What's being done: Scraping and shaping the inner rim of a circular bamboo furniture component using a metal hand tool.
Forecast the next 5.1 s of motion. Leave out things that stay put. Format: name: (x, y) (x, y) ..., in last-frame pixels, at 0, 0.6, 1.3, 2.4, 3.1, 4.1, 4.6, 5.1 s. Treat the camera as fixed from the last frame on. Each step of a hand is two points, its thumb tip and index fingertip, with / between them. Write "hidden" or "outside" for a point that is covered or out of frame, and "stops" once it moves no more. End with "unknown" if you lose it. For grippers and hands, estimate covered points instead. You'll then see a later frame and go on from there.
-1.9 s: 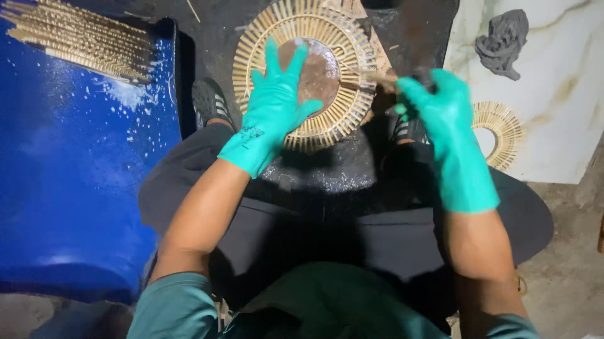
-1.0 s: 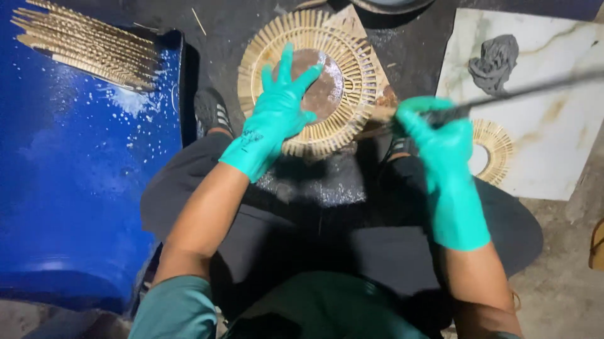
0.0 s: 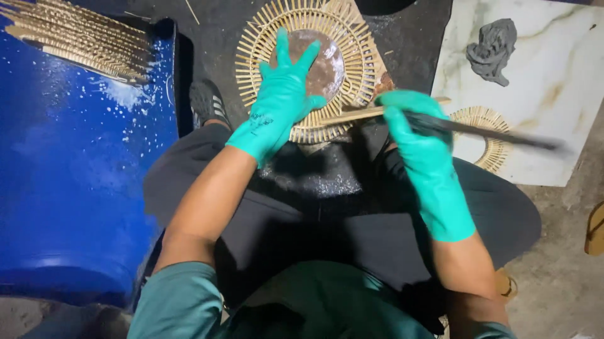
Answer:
round bamboo sunburst frame with brown center: (307, 69) (310, 74) (316, 67) (317, 71) (321, 71) (325, 74) (321, 69) (319, 64)
long dark metal blade tool: (458, 127) (475, 128) (430, 76) (492, 129) (433, 82) (447, 90) (434, 98) (384, 181)
thin bamboo stick: (379, 111) (383, 113) (390, 92) (394, 108) (396, 93) (415, 91) (405, 94) (372, 155)
left hand: (321, 108)/(317, 46) (312, 111)/(325, 63) (320, 114)/(325, 56) (321, 110)/(325, 56) (324, 115)/(322, 55) (321, 113)/(323, 54) (324, 107)/(320, 46) (322, 103)/(313, 44)
right hand: (391, 111)/(391, 100) (399, 110)/(400, 100) (396, 94)/(409, 90) (412, 106)/(412, 98) (403, 93)/(415, 85) (422, 91)/(439, 90) (415, 95)/(418, 100) (380, 147)/(365, 154)

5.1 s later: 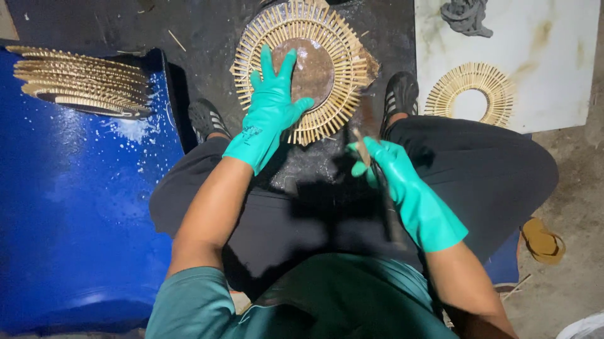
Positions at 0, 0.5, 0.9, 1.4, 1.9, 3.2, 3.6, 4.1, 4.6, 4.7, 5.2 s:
round bamboo sunburst frame with brown center: (300, 73) (298, 76) (298, 77) (297, 79) (290, 79) (287, 80) (286, 85) stops
long dark metal blade tool: (379, 174) (380, 162) (421, 67) (394, 78) (449, 61) (434, 96) (407, 58) (390, 67) (431, 106) (434, 98) (407, 68)
thin bamboo stick: (363, 151) (364, 151) (386, 77) (375, 86) (396, 78) (351, 89) (369, 81) (360, 90) (349, 109) (347, 104) (363, 93)
left hand: (309, 109)/(291, 55) (303, 113)/(297, 61) (309, 116)/(294, 58) (304, 120)/(296, 60) (300, 117)/(293, 61) (302, 119)/(292, 66) (304, 121)/(293, 67) (300, 124)/(297, 70) (300, 118)/(293, 66) stops
right hand: (369, 142)/(358, 151) (371, 136)/(358, 145) (389, 83)/(403, 82) (374, 87)/(390, 82) (388, 85)/(396, 78) (358, 94)/(360, 85) (376, 77)/(393, 75) (364, 84)/(376, 78) (357, 101)/(358, 93) (357, 103)/(361, 95) (370, 89)/(386, 86)

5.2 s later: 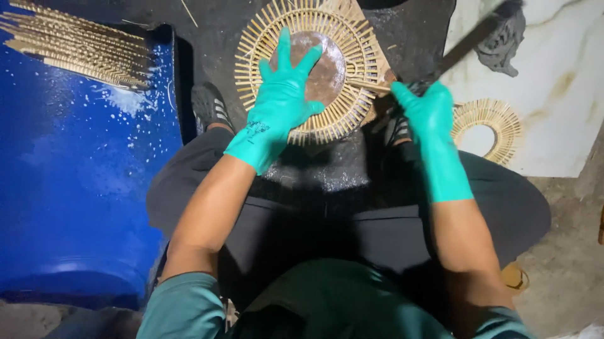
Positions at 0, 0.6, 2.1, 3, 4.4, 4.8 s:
round bamboo sunburst frame with brown center: (307, 71) (304, 66) (315, 68) (322, 64) (310, 71) (309, 72)
long dark metal blade tool: (439, 71) (476, 95) (490, 102) (494, 97) (440, 143) (425, 135)
thin bamboo stick: (387, 89) (388, 87) (404, 87) (407, 90) (374, 124) (373, 126)
left hand: (320, 110)/(320, 47) (319, 106)/(320, 48) (325, 111)/(329, 49) (324, 109)/(330, 53) (316, 108)/(316, 56) (304, 113)/(317, 66)
right hand: (396, 86)/(412, 86) (396, 85)/(400, 79) (421, 84)/(423, 81) (422, 87)/(428, 85) (382, 124)/(387, 114) (379, 126)/(384, 117)

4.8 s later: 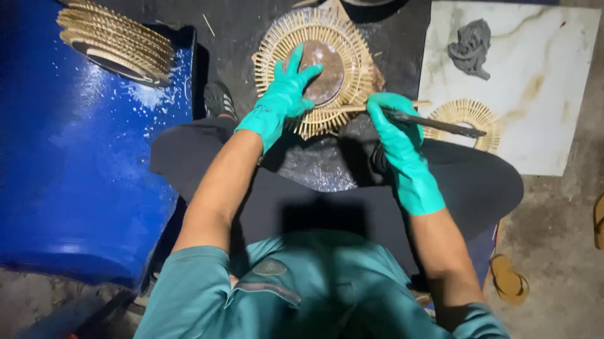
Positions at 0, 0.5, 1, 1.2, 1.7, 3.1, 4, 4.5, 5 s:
round bamboo sunburst frame with brown center: (314, 73) (313, 81) (311, 72) (307, 71) (308, 73) (320, 88) (324, 86) (318, 71) (323, 76)
long dark metal blade tool: (415, 120) (441, 96) (413, 69) (417, 70) (447, 64) (371, 110) stops
thin bamboo stick: (368, 108) (386, 100) (377, 90) (376, 88) (380, 69) hidden (371, 133) stops
left hand: (310, 108)/(321, 68) (315, 110)/(313, 64) (316, 111)/(318, 67) (313, 111)/(317, 67) (309, 111)/(314, 71) (321, 99)/(292, 50) (322, 98)/(280, 52) (289, 81)/(252, 53) (275, 78)/(266, 79)
right hand: (373, 108)/(377, 100) (391, 96)/(396, 94) (377, 85)/(386, 76) (382, 87)/(395, 89) (390, 63)/(394, 64) (329, 35)/(345, 42) (362, 52)/(381, 65) (360, 69)/(374, 82) (362, 82)/(378, 90)

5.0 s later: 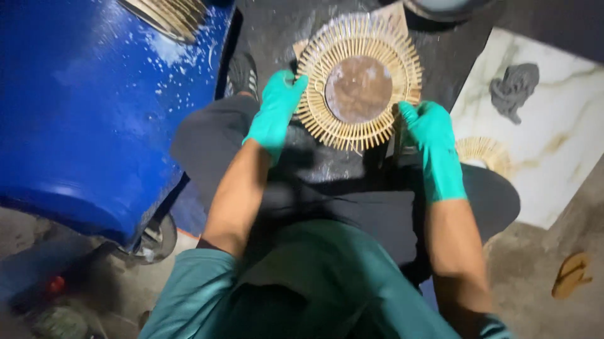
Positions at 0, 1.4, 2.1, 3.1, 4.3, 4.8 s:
long dark metal blade tool: (397, 141) (402, 118) (411, 120) (413, 144) (421, 106) (408, 124)
left hand: (307, 77)/(296, 75) (349, 104)/(356, 90) (354, 107)/(344, 61) (359, 129)/(367, 72) (365, 113)/(349, 64) (371, 106)/(342, 62)
right hand: (398, 102)/(412, 112) (389, 123)/(402, 121) (403, 127)/(408, 129) (413, 118)/(413, 119) (406, 91)/(411, 94) (408, 103)/(408, 104)

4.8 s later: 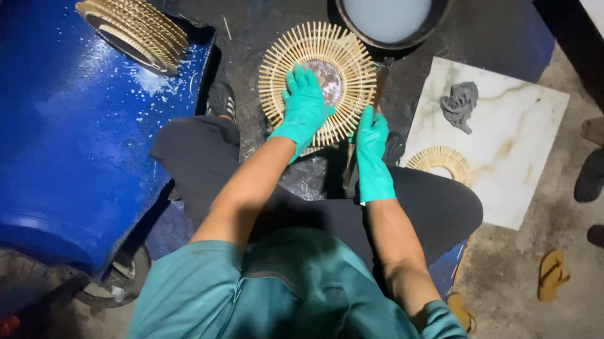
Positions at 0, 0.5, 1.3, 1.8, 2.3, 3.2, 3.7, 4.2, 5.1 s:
long dark metal blade tool: (366, 127) (374, 174) (373, 170) (375, 168) (378, 165) (367, 178) (369, 170) (373, 168) (373, 168)
left hand: (333, 111)/(306, 70) (332, 115)/(310, 68) (335, 116)/(311, 72) (338, 116)/(313, 68) (332, 120)/(321, 66) (346, 104)/(315, 61) (343, 109)/(318, 61) (337, 117)/(326, 63) (339, 116)/(330, 60)
right hand: (366, 110)/(367, 112) (377, 154)/(385, 137) (372, 156)/(379, 141) (375, 153)/(383, 138) (377, 149)/(383, 136) (366, 157)/(371, 145) (370, 155)/(375, 144) (375, 150)/(380, 138) (376, 146)/(383, 134)

